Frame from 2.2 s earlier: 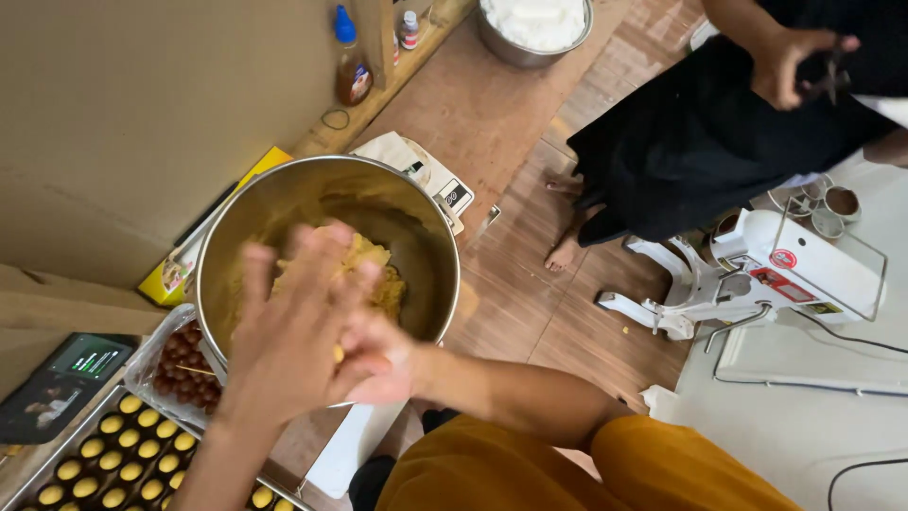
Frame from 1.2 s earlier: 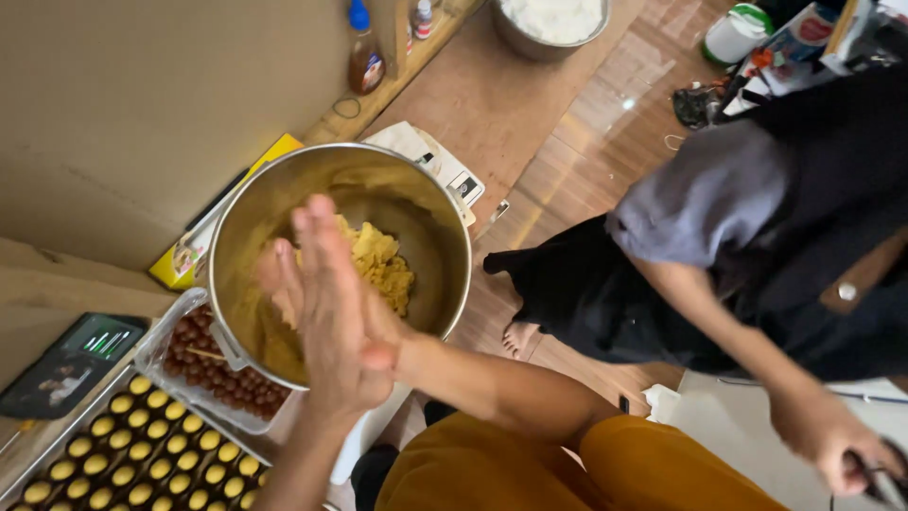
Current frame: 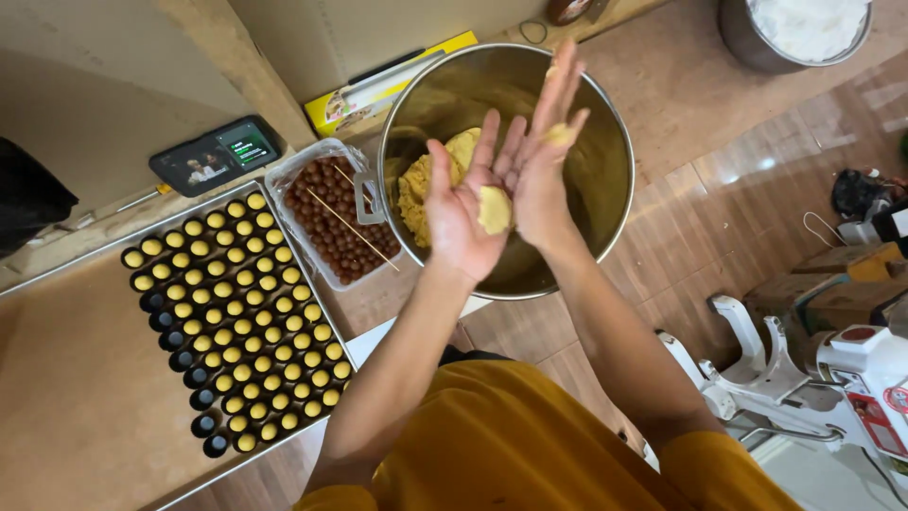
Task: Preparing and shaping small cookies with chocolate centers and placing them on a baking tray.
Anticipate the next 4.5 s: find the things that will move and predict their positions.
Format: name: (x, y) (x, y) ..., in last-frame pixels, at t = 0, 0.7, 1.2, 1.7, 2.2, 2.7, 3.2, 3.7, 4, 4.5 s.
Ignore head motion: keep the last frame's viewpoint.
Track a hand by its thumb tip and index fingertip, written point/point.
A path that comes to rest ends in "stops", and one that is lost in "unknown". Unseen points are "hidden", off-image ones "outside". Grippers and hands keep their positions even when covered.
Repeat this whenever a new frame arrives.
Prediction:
flattened and rolled yellow dough piece: (494, 210) (469, 214) (491, 230) (491, 227) (498, 227) (522, 237) (465, 271) (287, 381) (269, 386) (254, 363)
wooden skewer: (353, 229) (353, 229) (353, 229) (353, 229) (353, 229) (353, 229) (353, 229) (300, 200) (321, 187) (338, 236)
left hand: (432, 144)/(505, 111) (388, 158)/(477, 117) (433, 150)/(519, 126) (427, 146)/(518, 115) (432, 155)/(518, 123) (452, 177)/(523, 127) (390, 206)/(471, 163) (235, 349)/(273, 310) (220, 355)/(257, 318) (206, 335)/(241, 299)
right hand: (545, 146)/(554, 62) (508, 189)/(582, 64) (491, 213)/(539, 86) (482, 205)/(522, 103) (543, 179)/(558, 71) (591, 174)/(585, 79) (570, 187)/(524, 115) (319, 243)/(307, 226) (343, 209)/(333, 187) (361, 251)/(351, 237)

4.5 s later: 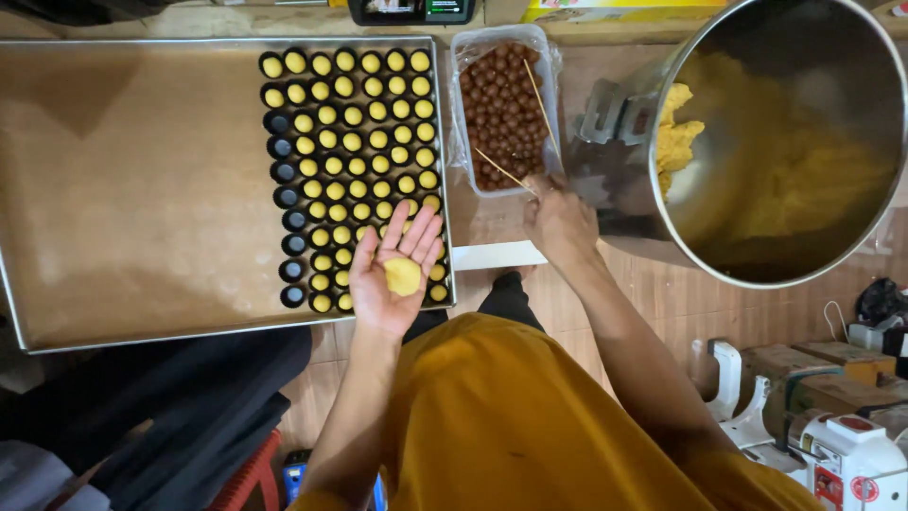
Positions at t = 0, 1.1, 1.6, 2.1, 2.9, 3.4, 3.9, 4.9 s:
flattened and rolled yellow dough piece: (402, 277) (416, 291) (409, 264) (408, 271) (414, 277) (427, 265) (443, 262) (436, 264)
wooden skewer: (514, 177) (510, 179) (488, 226) (489, 275) (522, 167) (525, 198) stops
small chocolate ball: hidden (482, 147) (443, 206) hidden hidden (433, 264) (449, 262) (446, 269)
left hand: (368, 230)/(407, 205) (387, 244)/(422, 221) (381, 224)/(413, 189) (414, 257)/(400, 181) (412, 255)/(410, 191) (385, 216)/(433, 172) (395, 212)/(434, 169) (406, 206)/(443, 164)
right hand: (534, 206)/(528, 185) (529, 200)/(517, 186) (521, 235)/(512, 228) (544, 290)/(528, 277) (538, 215)/(532, 181) (433, 270)/(433, 261) (451, 274)/(448, 236) (448, 277)/(437, 256)

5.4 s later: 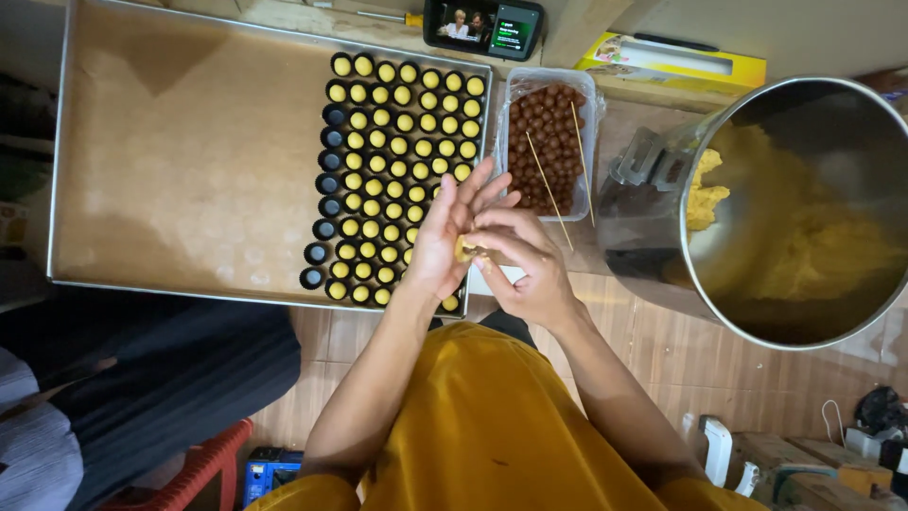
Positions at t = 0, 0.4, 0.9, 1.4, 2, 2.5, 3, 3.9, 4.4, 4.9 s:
flattened and rolled yellow dough piece: (465, 248) (459, 238) (453, 245) (425, 228) (427, 242) (430, 265) (441, 305) outside outside outside
small chocolate ball: (471, 250) (460, 239) hidden hidden (429, 245) (431, 269) (442, 308) hidden hidden hidden
left hand: (444, 178)/(493, 163) (401, 183)/(474, 141) (382, 203)/(444, 146) (384, 183)/(430, 143) (369, 184)/(424, 142) (361, 231)/(400, 186) (363, 293)/(395, 239) outside outside outside
right hand: (478, 258)/(473, 237) (478, 252)/(476, 211) (465, 253)/(464, 231) (443, 267)/(433, 230) (434, 241)/(420, 214) (442, 313)/(415, 275) (466, 323)/(438, 305) outside outside outside

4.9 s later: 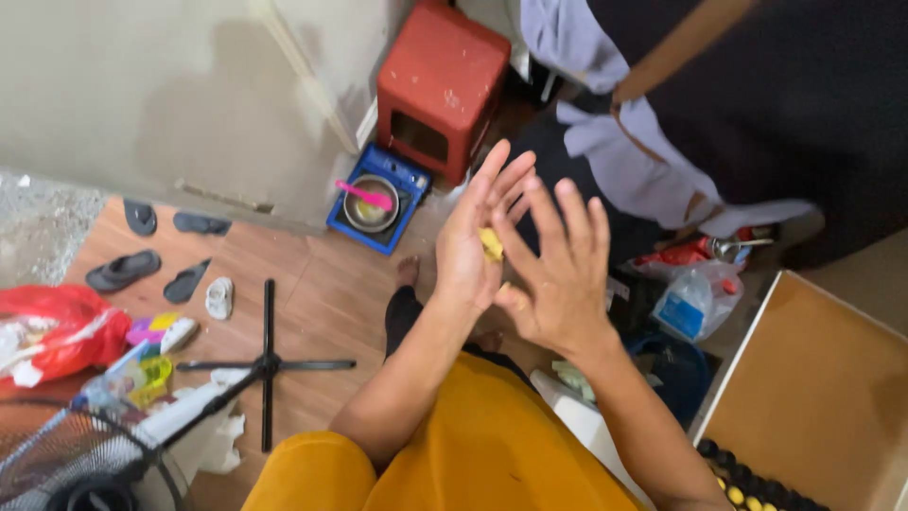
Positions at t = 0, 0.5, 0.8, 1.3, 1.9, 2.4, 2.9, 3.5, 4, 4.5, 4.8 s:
flattened and rolled yellow dough piece: (491, 243) (444, 306) (430, 313) (498, 268) (622, 294) outside outside outside hidden hidden hidden
left hand: (476, 182)/(505, 150) (439, 252)/(446, 219) (414, 259)/(432, 221) (480, 201)/(508, 161) (610, 218)/(661, 190) outside outside outside outside outside outside
right hand: (495, 283)/(500, 214) (450, 350)/(453, 275) (464, 331)/(475, 263) (512, 278)/(572, 201) (664, 296)/(731, 228) outside outside outside outside outside outside

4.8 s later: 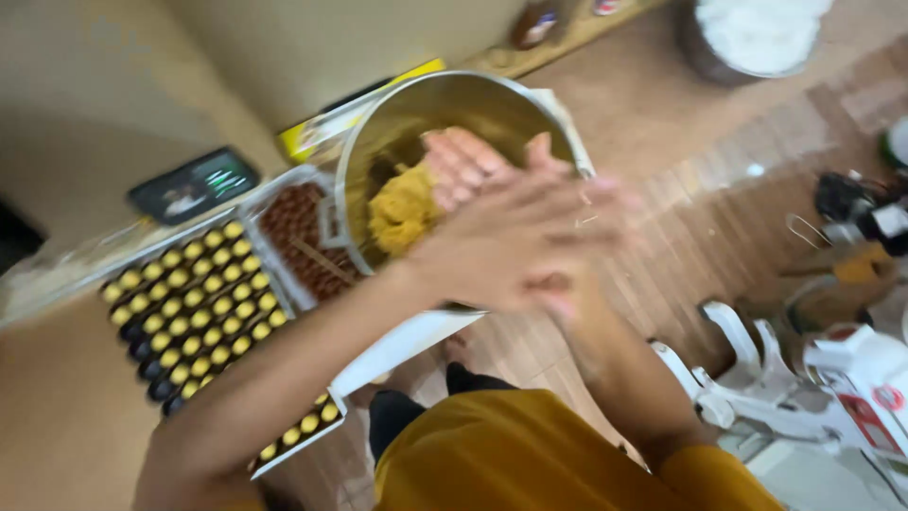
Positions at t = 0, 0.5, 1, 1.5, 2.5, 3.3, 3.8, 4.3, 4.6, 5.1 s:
flattened and rolled yellow dough piece: hidden hidden hidden hidden hidden (474, 230) (439, 246) (405, 262) (385, 271) (343, 273)
left hand: (566, 272)/(605, 202) (545, 310)/(579, 216) (556, 265)/(561, 163) (547, 286)/(588, 186) (592, 253)/(611, 156) (534, 247)/(559, 185) (578, 316)/(610, 226) (556, 259)/(546, 166) (454, 246)/(456, 163) (407, 306)/(417, 260)
right hand: (524, 165)/(430, 155) (515, 172)/(425, 153) (546, 178)/(454, 133) (525, 169)/(430, 144) (531, 170)/(420, 169) (522, 163)/(416, 177) (509, 193)/(406, 201) (474, 197)/(401, 185) (468, 196)/(384, 218) (454, 208)/(378, 232)

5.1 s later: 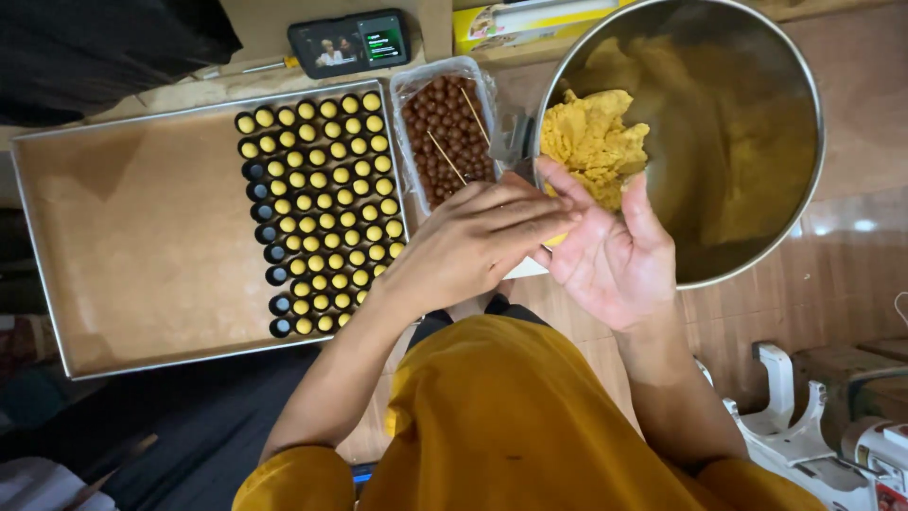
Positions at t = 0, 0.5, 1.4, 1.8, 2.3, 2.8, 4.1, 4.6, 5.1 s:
flattened and rolled yellow dough piece: (555, 237) (509, 227) (275, 176) stops
rough lump of yellow dough: hidden hidden hidden hidden hidden hidden (655, 146) (638, 156) (625, 164)
left hand: (533, 258)/(571, 217) (515, 253)/(516, 209) (289, 176)/(271, 173) (277, 176)/(262, 174) (391, 214)/(382, 202) (442, 244)/(438, 232) (662, 52)/(730, 34) (624, 64)/(687, 32) (639, 84)/(678, 42)
right hand: (643, 175)/(535, 164) (624, 176)/(522, 167) (687, 198)/(685, 179) (686, 192)/(685, 171) (504, 257)/(493, 240) (631, 100)/(633, 76) (677, 148)/(670, 132) (672, 206)/(671, 140) (691, 183)/(712, 167)

